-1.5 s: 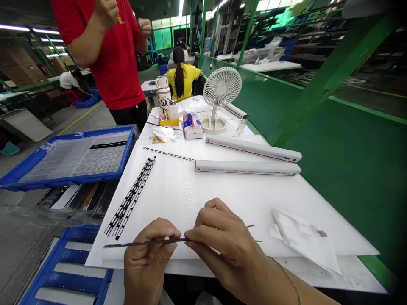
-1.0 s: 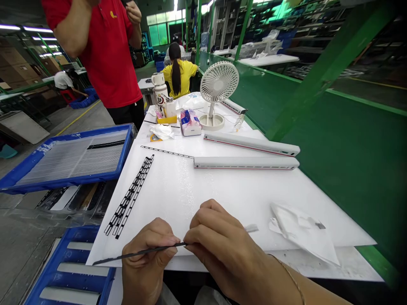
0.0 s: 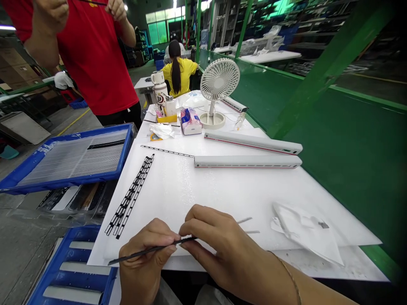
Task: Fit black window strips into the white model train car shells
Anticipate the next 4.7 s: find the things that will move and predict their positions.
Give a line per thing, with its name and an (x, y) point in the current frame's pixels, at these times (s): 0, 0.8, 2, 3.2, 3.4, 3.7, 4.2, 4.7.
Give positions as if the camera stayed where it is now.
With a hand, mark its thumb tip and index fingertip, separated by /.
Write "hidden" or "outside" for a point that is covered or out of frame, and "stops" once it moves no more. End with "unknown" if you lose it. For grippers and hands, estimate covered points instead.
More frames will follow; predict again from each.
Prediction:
black window strip: (184, 241) (204, 221) (204, 223) (208, 223) stops
left hand: (171, 244)/(171, 242) (179, 223)/(186, 223) (189, 221)/(195, 230) (204, 221)/(210, 230) (204, 221)/(209, 231) (205, 223)/(212, 225) (214, 221)/(221, 229) (218, 221)/(228, 228)
right hand: (188, 239)/(184, 245) (197, 218)/(192, 225) (207, 218)/(207, 233) (220, 220)/(216, 229) (223, 220)/(216, 225) (238, 219)/(232, 224) (238, 219)/(235, 228) (235, 220)/(230, 229)

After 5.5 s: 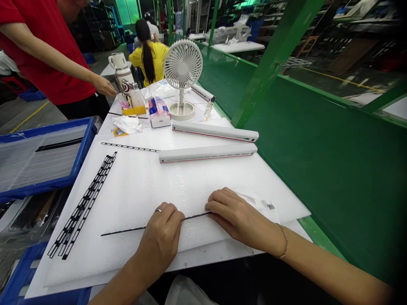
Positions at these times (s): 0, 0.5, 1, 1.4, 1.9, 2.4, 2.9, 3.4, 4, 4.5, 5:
left hand: (178, 220)/(187, 224) (190, 215)/(196, 223) (189, 217)/(195, 224) (179, 217)/(186, 226) (180, 218)/(189, 225) (163, 221)/(169, 228) (159, 219)/(166, 223) (155, 220)/(161, 233) (143, 223)/(152, 231) (144, 224)/(151, 229) (147, 222)/(155, 229)
right hand: (211, 211)/(206, 213) (214, 212)/(209, 214) (206, 211)/(203, 218) (204, 212)/(202, 223) (193, 216)/(191, 226) (190, 215)/(187, 224) (189, 215)/(186, 223) (174, 216)/(174, 226) (178, 213)/(177, 223) (167, 216)/(163, 224) (169, 216)/(163, 221)

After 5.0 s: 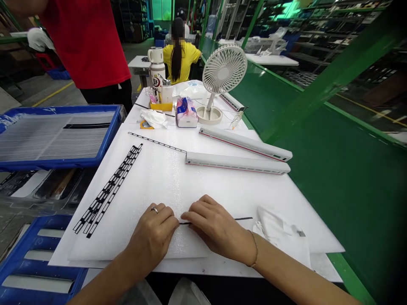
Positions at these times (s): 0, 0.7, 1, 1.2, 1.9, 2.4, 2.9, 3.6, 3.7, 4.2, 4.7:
black window strip: (192, 223) (194, 224) (198, 224) (199, 224) (199, 223) (198, 222) (197, 221) (196, 221) (196, 222) (199, 222) (201, 224)
left hand: (173, 220)/(179, 229) (180, 223)/(186, 225) (185, 221)/(193, 232) (184, 222)/(192, 230) (181, 224)/(194, 226) (181, 225)/(190, 236) (184, 223)/(192, 229) (191, 220)/(198, 232) (191, 220)/(198, 231) (186, 222)/(195, 232) (183, 223)/(187, 237)
right hand: (196, 220)/(188, 223) (204, 220)/(200, 227) (204, 221)/(201, 230) (205, 219)/(201, 227) (208, 218)/(200, 225) (205, 218)/(202, 230) (215, 216)/(209, 224) (211, 218)/(207, 227) (211, 217)/(208, 229) (208, 219)/(207, 230) (209, 221)/(208, 230)

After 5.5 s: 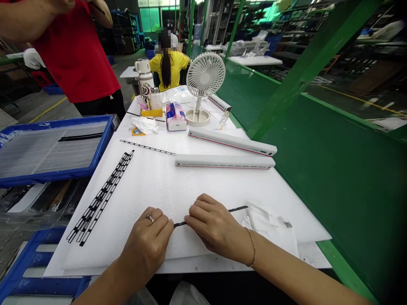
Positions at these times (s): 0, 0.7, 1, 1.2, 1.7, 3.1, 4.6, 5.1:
black window strip: (189, 221) (194, 217) (204, 217) (194, 218) (209, 216) (188, 222) (187, 227) (187, 223)
left hand: (167, 224)/(177, 229) (165, 223)/(171, 228) (167, 226)/(172, 219) (162, 226)/(168, 226) (161, 229)/(166, 231) (183, 221)/(190, 218) (175, 225)/(184, 238) (175, 222)/(187, 225)
right hand: (191, 219)/(191, 227) (188, 217)/(188, 225) (191, 216)/(195, 230) (189, 217)/(191, 224) (194, 216)/(199, 231) (213, 215)/(210, 229) (202, 223)/(200, 236) (199, 219)/(197, 226)

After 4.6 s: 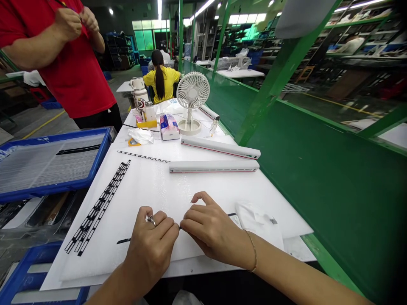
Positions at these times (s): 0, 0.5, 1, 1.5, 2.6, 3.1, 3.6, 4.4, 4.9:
black window strip: (179, 227) (181, 224) (179, 222) (181, 228) (264, 178) (266, 177) (256, 185) (269, 181) (266, 187)
white train car shell with red stripe: (214, 167) (214, 167) (214, 167) (214, 167) (219, 165) hidden hidden (175, 203) (183, 212)
left hand: (169, 225)/(177, 237) (169, 223)/(181, 226) (167, 221)/(176, 227) (174, 225)/(172, 239) (187, 171)/(193, 158) unknown
right hand: (193, 223)/(191, 234) (191, 220)/(189, 227) (195, 216)/(192, 225) (203, 218)/(211, 230) (276, 183)/(266, 176) (282, 188)/(277, 182) (271, 198)/(265, 190) (285, 199)/(281, 194) (280, 205)/(276, 200)

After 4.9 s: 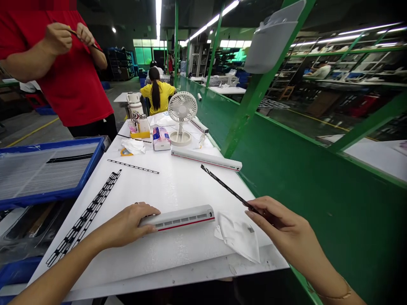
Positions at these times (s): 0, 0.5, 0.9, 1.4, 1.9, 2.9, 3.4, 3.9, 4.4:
black window strip: (238, 197) (228, 191) (207, 193) (200, 192) (193, 181) (152, 211) (155, 215) (156, 217) (153, 216)
white train car shell with red stripe: (167, 220) (152, 206) (152, 206) (152, 206) (152, 206) (151, 217) (151, 220) (154, 221) (154, 221)
left hand: (156, 226)/(163, 216) (173, 226)/(179, 222) (186, 241)/(193, 255) (174, 238)/(175, 249) (125, 214)/(125, 199) (104, 241)/(106, 227) (103, 247)/(103, 232) (102, 252)/(104, 236) (102, 255)/(107, 236)
right hand: (248, 212)/(246, 208) (224, 184)/(229, 184) (203, 187)/(210, 191) (205, 194)/(204, 191) (187, 178)/(187, 169) (152, 215)/(139, 215) (157, 220)/(142, 221) (156, 220)/(143, 223) (136, 230)/(121, 232)

